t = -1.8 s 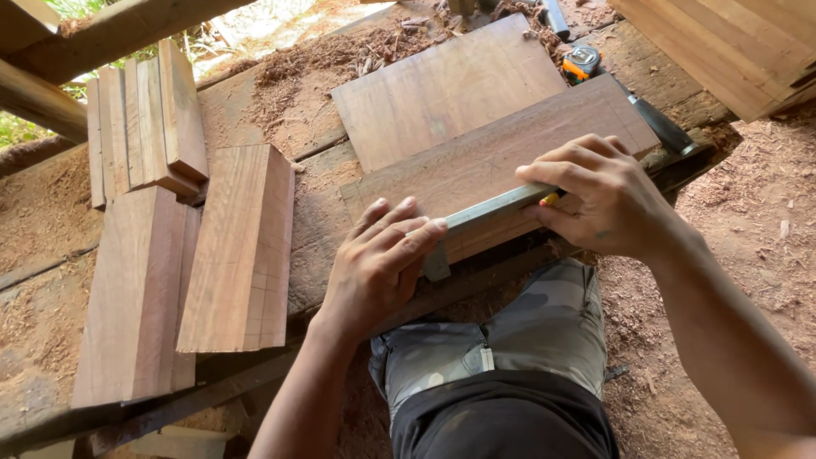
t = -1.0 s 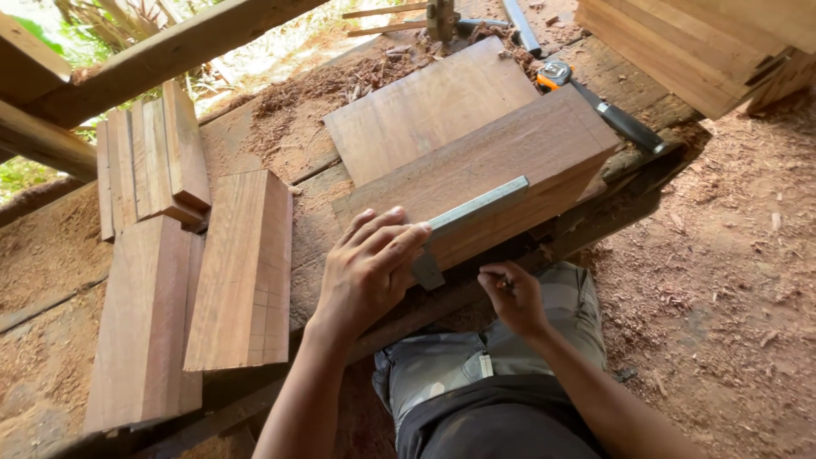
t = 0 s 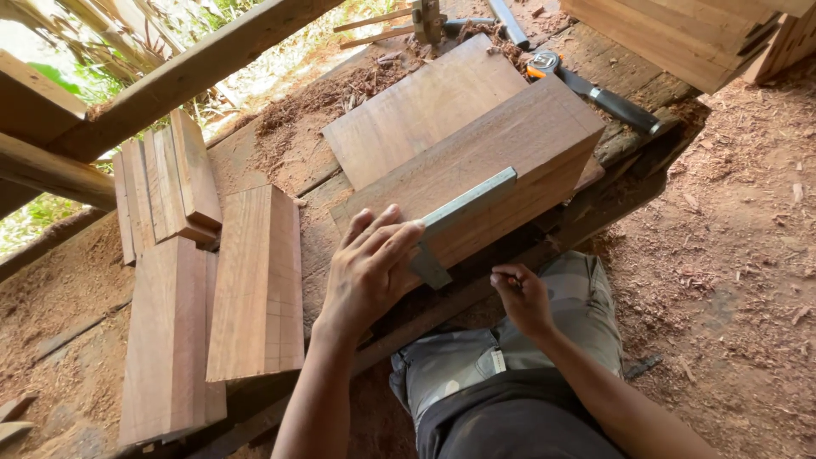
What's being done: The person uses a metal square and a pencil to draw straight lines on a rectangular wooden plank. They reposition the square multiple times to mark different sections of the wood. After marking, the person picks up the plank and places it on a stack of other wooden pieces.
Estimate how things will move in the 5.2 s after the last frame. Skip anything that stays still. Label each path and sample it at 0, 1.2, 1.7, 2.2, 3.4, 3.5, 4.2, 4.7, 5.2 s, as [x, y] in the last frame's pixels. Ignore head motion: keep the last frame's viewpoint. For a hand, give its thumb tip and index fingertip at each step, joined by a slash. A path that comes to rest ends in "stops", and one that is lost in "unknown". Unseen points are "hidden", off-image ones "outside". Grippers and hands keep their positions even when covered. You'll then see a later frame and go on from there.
black pencil with yellow end: [513, 282] hidden [481, 286] [465, 290] [467, 282] [466, 283] [458, 285] [465, 290] [467, 294]
right hand: [495, 278]/[495, 272] [488, 294]/[487, 286] [480, 292]/[466, 277] [463, 293]/[446, 279] [467, 284]/[452, 274] [463, 287]/[451, 277] [464, 295]/[450, 284] [470, 299]/[454, 286] [477, 312]/[459, 293]

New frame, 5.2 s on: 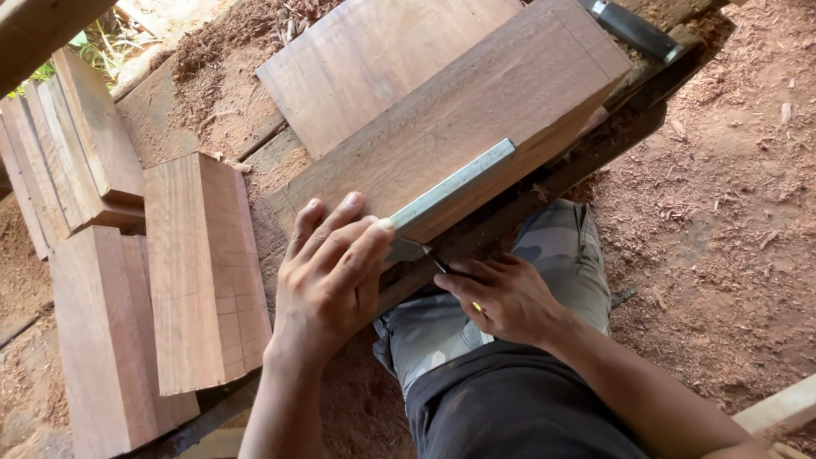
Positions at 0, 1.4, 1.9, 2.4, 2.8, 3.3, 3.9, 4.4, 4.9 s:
metal try square: [440, 193] [439, 202] [427, 203] [409, 222] stops
black pencil with yellow end: [450, 275] [526, 265] [508, 121] [484, 140] stops
left hand: [385, 240]/[386, 227] [385, 254]/[390, 236] [379, 265]/[387, 234] [362, 282]/[367, 254] [361, 287]/[364, 257] [359, 287]/[367, 260] [357, 288]/[364, 258] [364, 288]/[370, 259] [365, 288]/[371, 260]
right hand: [461, 293]/[440, 276] [530, 302]/[521, 288] [494, 176]/[482, 145] [479, 195]/[463, 167] [480, 193]/[464, 165] [477, 194]/[463, 169] [480, 190]/[460, 164] [482, 195]/[467, 168] [482, 191]/[469, 170]

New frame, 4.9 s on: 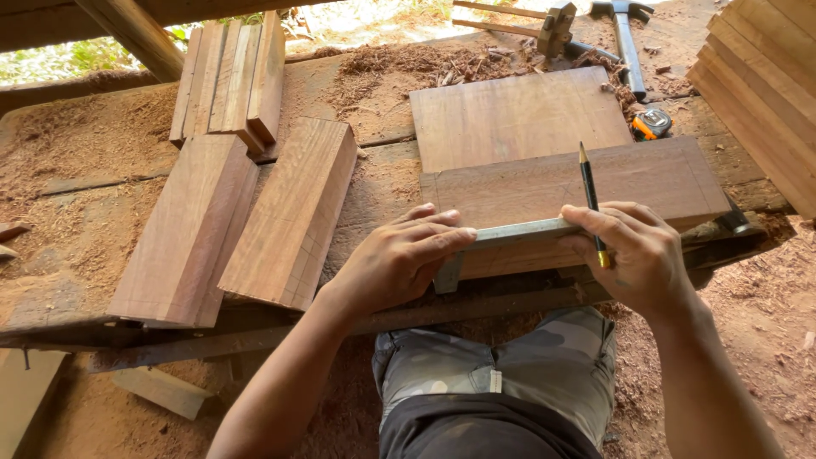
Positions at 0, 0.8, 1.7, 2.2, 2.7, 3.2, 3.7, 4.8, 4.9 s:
black pencil with yellow end: [593, 204] [593, 200] [616, 384] [476, 305] [479, 304] [472, 303] [479, 300] [468, 301] [468, 302]
right hand: [567, 240]/[570, 216] [564, 236]/[570, 211] [587, 377]/[572, 350] [468, 314]/[461, 295] [472, 313]/[464, 295] [468, 312]/[460, 295] [478, 311]/[467, 292] [466, 311]/[459, 295] [469, 317]/[460, 302]

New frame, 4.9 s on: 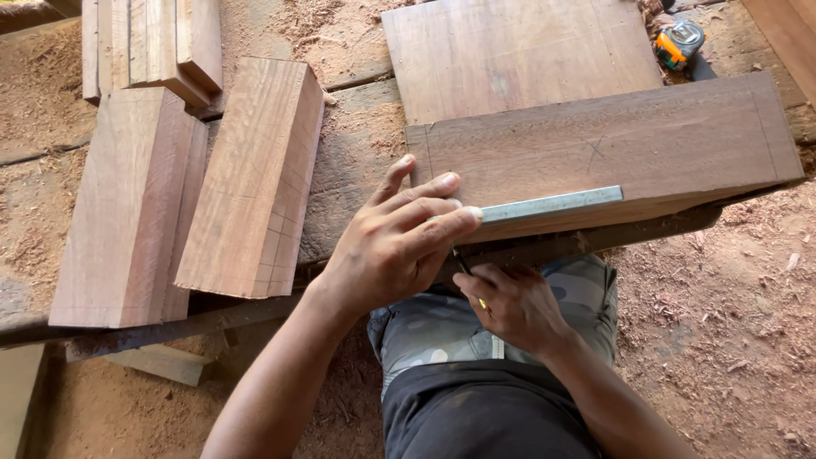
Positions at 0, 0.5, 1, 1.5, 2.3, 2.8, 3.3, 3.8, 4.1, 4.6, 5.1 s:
black pencil with yellow end: [468, 275] [498, 291] [481, 280] [470, 282] [470, 281] [469, 277] [471, 277] [473, 283] stops
right hand: [469, 291]/[459, 276] [496, 300]/[484, 291] [482, 290]/[471, 277] [470, 291]/[457, 277] [472, 293]/[459, 278] [471, 292]/[461, 278] [470, 289]/[463, 278] [479, 301]/[463, 286] stops

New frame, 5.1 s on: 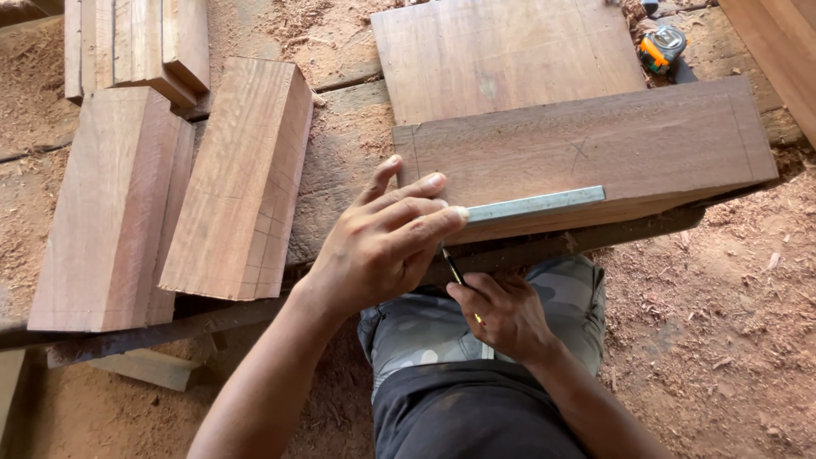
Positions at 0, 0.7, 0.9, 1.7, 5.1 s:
metal try square: [520, 205] [523, 207] [525, 209] [526, 223] outside
rectangular wooden plank: [580, 150] [580, 150] [580, 150] [580, 150] [205, 217]
left hand: [448, 227]/[459, 218] [447, 226]/[458, 217] [445, 224]/[457, 217] [445, 232]/[459, 222] [279, 242]/[200, 196]
right hand: [465, 300]/[453, 286] [471, 301]/[456, 287] [470, 303]/[455, 287] [471, 303]/[458, 289] [658, 174]/[678, 163]

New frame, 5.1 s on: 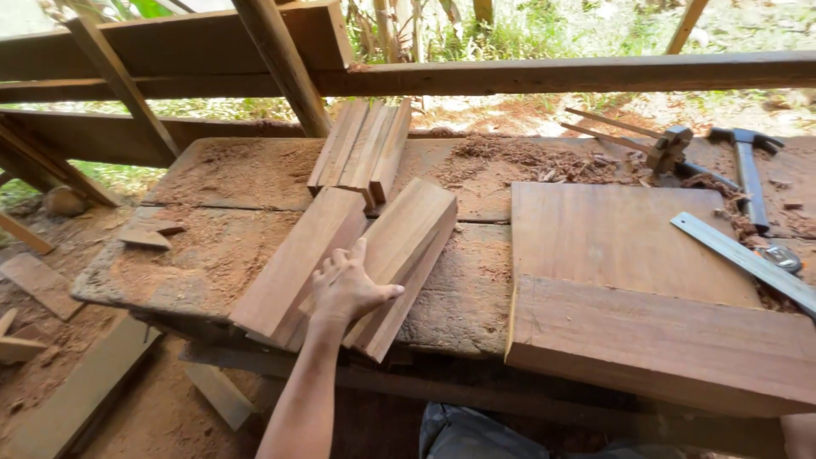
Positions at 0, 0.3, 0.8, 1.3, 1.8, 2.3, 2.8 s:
rectangular wooden plank: [383, 249] [382, 253] [388, 248] [487, 287] stops
rectangular wooden plank: [663, 337] [663, 337] [663, 337] [670, 361] [445, 191] [383, 258] [362, 270]
left hand: [401, 290]/[360, 244] [386, 285]/[342, 248] [375, 288]/[330, 251] [598, 421]/[618, 306] [409, 277]/[375, 213] [381, 311]/[343, 246] [573, 394]/[607, 310]
right hand: [757, 355]/[780, 350] [799, 401]/outside outside outside outside [808, 445]/[812, 426] outside

